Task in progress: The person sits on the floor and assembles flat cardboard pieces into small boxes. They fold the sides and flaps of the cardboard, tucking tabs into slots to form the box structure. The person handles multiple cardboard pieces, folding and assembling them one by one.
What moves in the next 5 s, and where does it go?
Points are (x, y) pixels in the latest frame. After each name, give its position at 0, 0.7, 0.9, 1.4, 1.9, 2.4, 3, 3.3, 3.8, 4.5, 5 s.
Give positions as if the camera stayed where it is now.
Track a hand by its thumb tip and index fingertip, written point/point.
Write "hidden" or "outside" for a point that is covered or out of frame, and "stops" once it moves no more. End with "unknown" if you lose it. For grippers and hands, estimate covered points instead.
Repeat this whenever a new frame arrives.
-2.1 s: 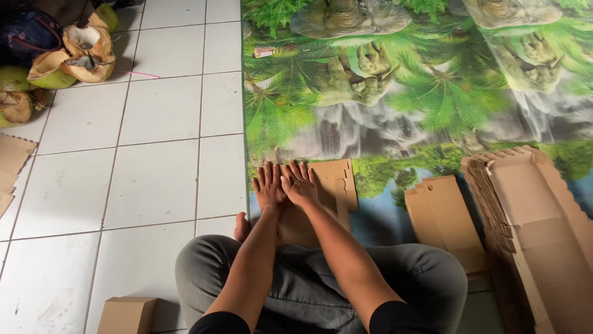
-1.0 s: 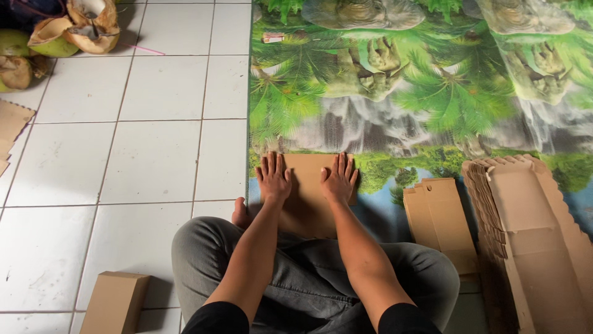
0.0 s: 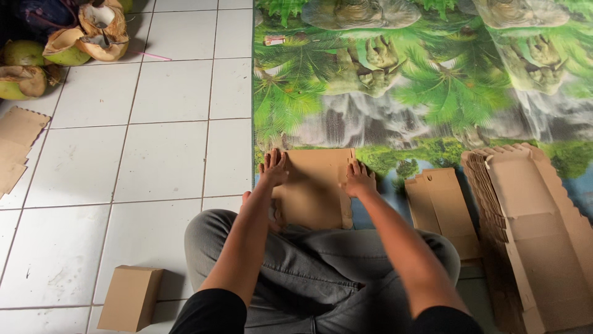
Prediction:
brown cardboard box blank with scalloped lid: (312, 189) (308, 186) (308, 184) (315, 168) (313, 160) (316, 159) (312, 159) (311, 159) (313, 162) (319, 160) (314, 166)
left hand: (289, 173)/(283, 152) (281, 196)/(292, 172) (279, 189)/(291, 169) (282, 180)/(291, 163) (294, 161)/(280, 168) (299, 159)/(284, 159) (296, 163)/(280, 163) (297, 165)/(281, 163) (293, 166)/(276, 160) (291, 167)/(276, 159) (293, 171)/(277, 163)
right hand: (345, 179)/(348, 164) (330, 213)/(353, 188) (330, 207)/(356, 185) (348, 166)/(350, 170) (342, 168)/(350, 160) (335, 172)/(352, 155) (335, 169)/(353, 145) (321, 176)/(331, 151) (319, 172)/(330, 161) (287, 183)/(295, 170) (324, 181)/(336, 168)

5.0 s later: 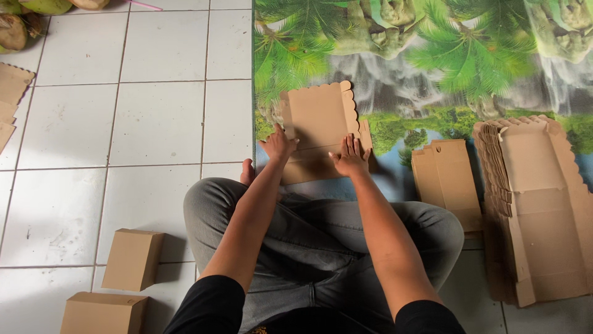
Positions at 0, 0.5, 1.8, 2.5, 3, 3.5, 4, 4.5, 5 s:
brown cardboard box blank with scalloped lid: (321, 135) (321, 131) (323, 131) (322, 130) (323, 129) (324, 127) (324, 130) (329, 131) (331, 142)
left hand: (298, 140)/(281, 131) (321, 158)/(324, 141) (312, 164)/(295, 140) (307, 157)/(298, 142) (311, 162)/(298, 143) (323, 163)/(324, 139) (300, 158)/(295, 142) (304, 134)/(279, 116) (303, 135)/(283, 128)
right hand: (330, 151)/(344, 138) (329, 153)/(344, 136) (346, 161)/(346, 138) (332, 153)/(333, 138) (335, 157)/(332, 137) (348, 160)/(357, 137) (354, 163)/(358, 137) (329, 156)/(339, 140) (323, 167)/(333, 166)

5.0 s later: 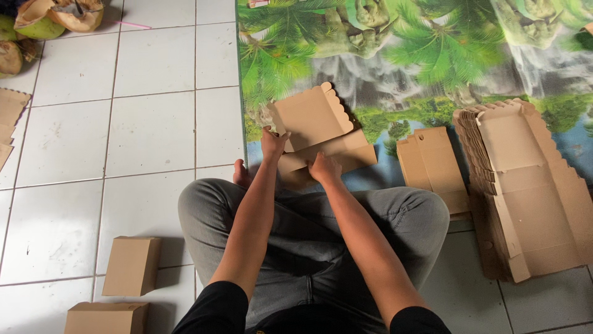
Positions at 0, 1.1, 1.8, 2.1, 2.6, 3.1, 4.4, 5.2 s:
brown cardboard box blank with scalloped lid: (315, 137) (255, 111) (267, 115) (269, 118) (269, 119) (269, 118) (268, 121) (267, 123)
left hand: (289, 133)/(270, 128) (220, 132)/(219, 136) (282, 136)/(256, 125) (311, 151)/(302, 132) (321, 157)/(319, 136) (320, 155)/(325, 138) (320, 157)/(324, 134) (318, 158)/(322, 134)
right hand: (309, 160)/(318, 159) (328, 146)/(327, 137) (322, 158)/(322, 144) (326, 147)/(326, 138) (334, 139)/(352, 129) (327, 152)/(327, 142) (326, 164)/(330, 144) (324, 164)/(332, 145)

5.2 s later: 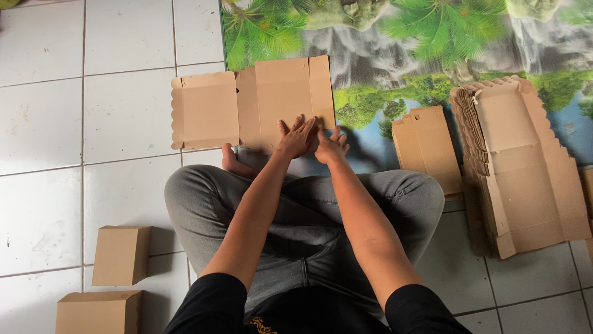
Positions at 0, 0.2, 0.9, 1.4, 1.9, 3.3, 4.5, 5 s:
left hand: (311, 143)/(314, 118) (313, 143)/(314, 117) (307, 145)/(314, 124) (309, 146)/(316, 123) (308, 142)/(316, 127) (307, 148)/(317, 127) (307, 147)/(317, 127) (289, 132)/(292, 126)
right hand: (317, 149)/(325, 129) (317, 149)/(317, 128) (325, 135)/(325, 110) (327, 138)/(336, 110) (320, 144)/(325, 120) (315, 148)/(324, 128) (314, 148)/(324, 128) (320, 146)/(325, 127)

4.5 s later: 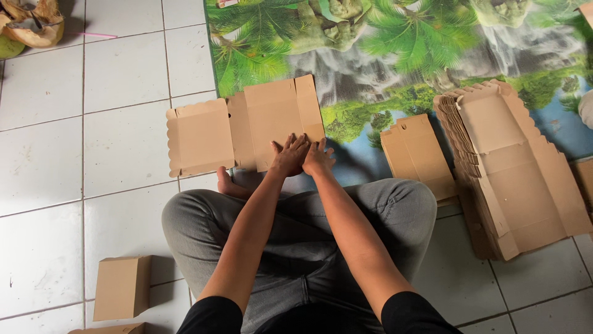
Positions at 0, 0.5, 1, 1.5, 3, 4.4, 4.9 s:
left hand: (301, 164)/(309, 144) (283, 151)/(285, 145) (278, 140)/(247, 128) (276, 143)/(256, 139) (271, 147)/(260, 143) (266, 162)/(265, 150) (272, 162)/(270, 152)
right hand: (307, 164)/(316, 144) (314, 162)/(317, 143) (312, 159)/(317, 141) (307, 159)/(314, 142) (277, 161)/(273, 146) (297, 155)/(295, 139) (303, 156)/(297, 140)

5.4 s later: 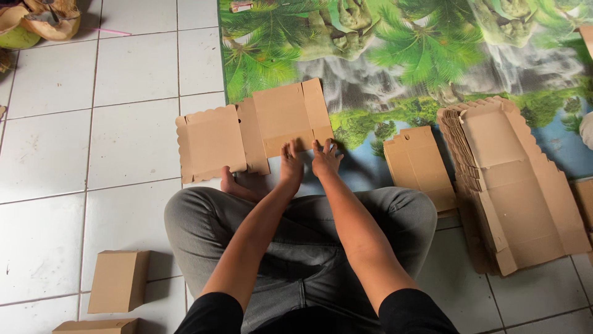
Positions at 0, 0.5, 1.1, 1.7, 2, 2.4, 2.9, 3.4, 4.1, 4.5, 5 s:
brown cardboard box blank with scalloped lid: (255, 131) (252, 130) (253, 129) (253, 127) (256, 125) (256, 127) (257, 126) (276, 117) (286, 118) stops
left hand: (298, 164)/(297, 149) (283, 176)/(272, 153) (271, 163)/(264, 152) (278, 158)/(273, 151) (280, 158)/(274, 149) (294, 157)/(293, 148) (279, 159)/(272, 153) (287, 159)/(288, 148) (290, 161)/(291, 145) (292, 156)/(292, 146) (291, 155)/(291, 152)
right hand: (319, 159)/(315, 141) (318, 160)/(314, 142) (303, 160)/(302, 144) (315, 152)/(316, 140) (314, 153)/(317, 139) (317, 154)/(318, 140) (295, 152)/(293, 143) (313, 152)/(309, 140) (315, 155)/(322, 139) stops

